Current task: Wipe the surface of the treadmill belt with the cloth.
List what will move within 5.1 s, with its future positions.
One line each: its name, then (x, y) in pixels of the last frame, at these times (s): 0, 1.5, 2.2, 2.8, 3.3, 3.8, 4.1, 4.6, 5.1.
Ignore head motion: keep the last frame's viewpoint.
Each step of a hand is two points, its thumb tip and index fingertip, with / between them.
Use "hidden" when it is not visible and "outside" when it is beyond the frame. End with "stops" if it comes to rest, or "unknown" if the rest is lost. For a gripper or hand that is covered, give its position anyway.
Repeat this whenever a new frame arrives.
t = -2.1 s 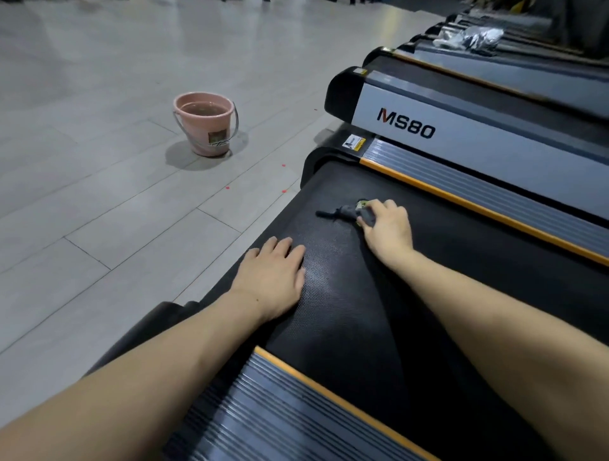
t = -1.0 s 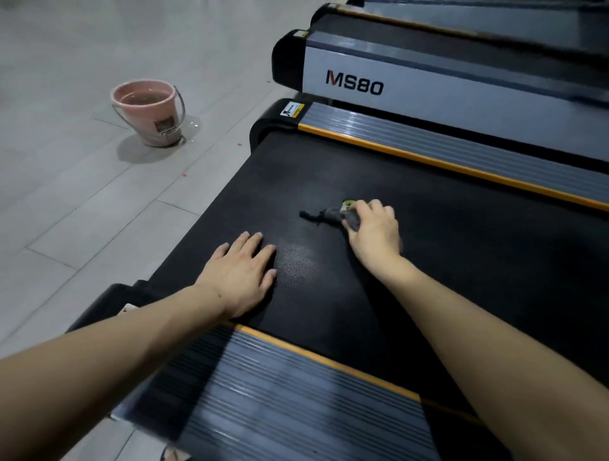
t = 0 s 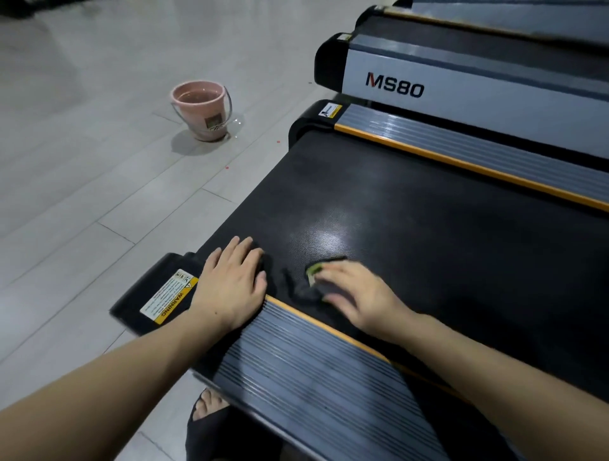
dark gray and green cloth: (318, 278) (298, 215) (256, 250) (251, 243) (257, 252) (265, 268) (225, 245) (253, 208) (298, 214)
left hand: (261, 268)/(260, 253) (229, 263)/(222, 253) (228, 260)/(222, 246) (222, 259)/(211, 245) (218, 260)/(204, 244) (216, 261)/(201, 245) (216, 261)/(198, 245) (216, 260)/(197, 240) (218, 260)/(204, 240)
right hand: (331, 291)/(322, 273) (311, 217)/(310, 204) (270, 253)/(262, 238) (262, 252)/(251, 236) (268, 258)/(255, 245) (276, 274)/(260, 263) (232, 248)/(221, 236) (265, 205)/(259, 192) (310, 215)/(305, 200)

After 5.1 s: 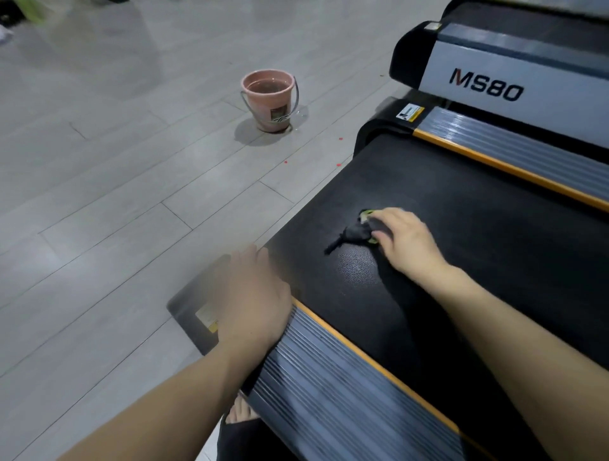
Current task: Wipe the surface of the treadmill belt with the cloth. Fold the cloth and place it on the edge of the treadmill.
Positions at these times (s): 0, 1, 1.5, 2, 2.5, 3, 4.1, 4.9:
dark gray and green cloth: (363, 231) (389, 341) (394, 289) (447, 399) outside outside outside outside
left hand: (276, 274)/(263, 248) (281, 285)/(278, 265) (284, 280)/(284, 267) (323, 308)/(340, 302) outside outside outside (346, 458)/(348, 400)
right hand: (377, 234)/(373, 217) (399, 355)/(388, 330) (412, 301)/(409, 278) (474, 402)/(462, 375) outside outside outside outside

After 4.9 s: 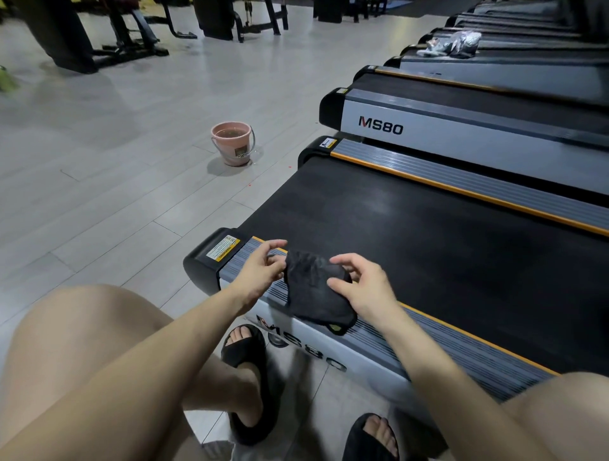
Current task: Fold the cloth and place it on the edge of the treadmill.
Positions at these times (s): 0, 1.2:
dark gray and green cloth: (319, 289) (304, 298)
right hand: (329, 283)/(330, 264) (341, 271)/(343, 263)

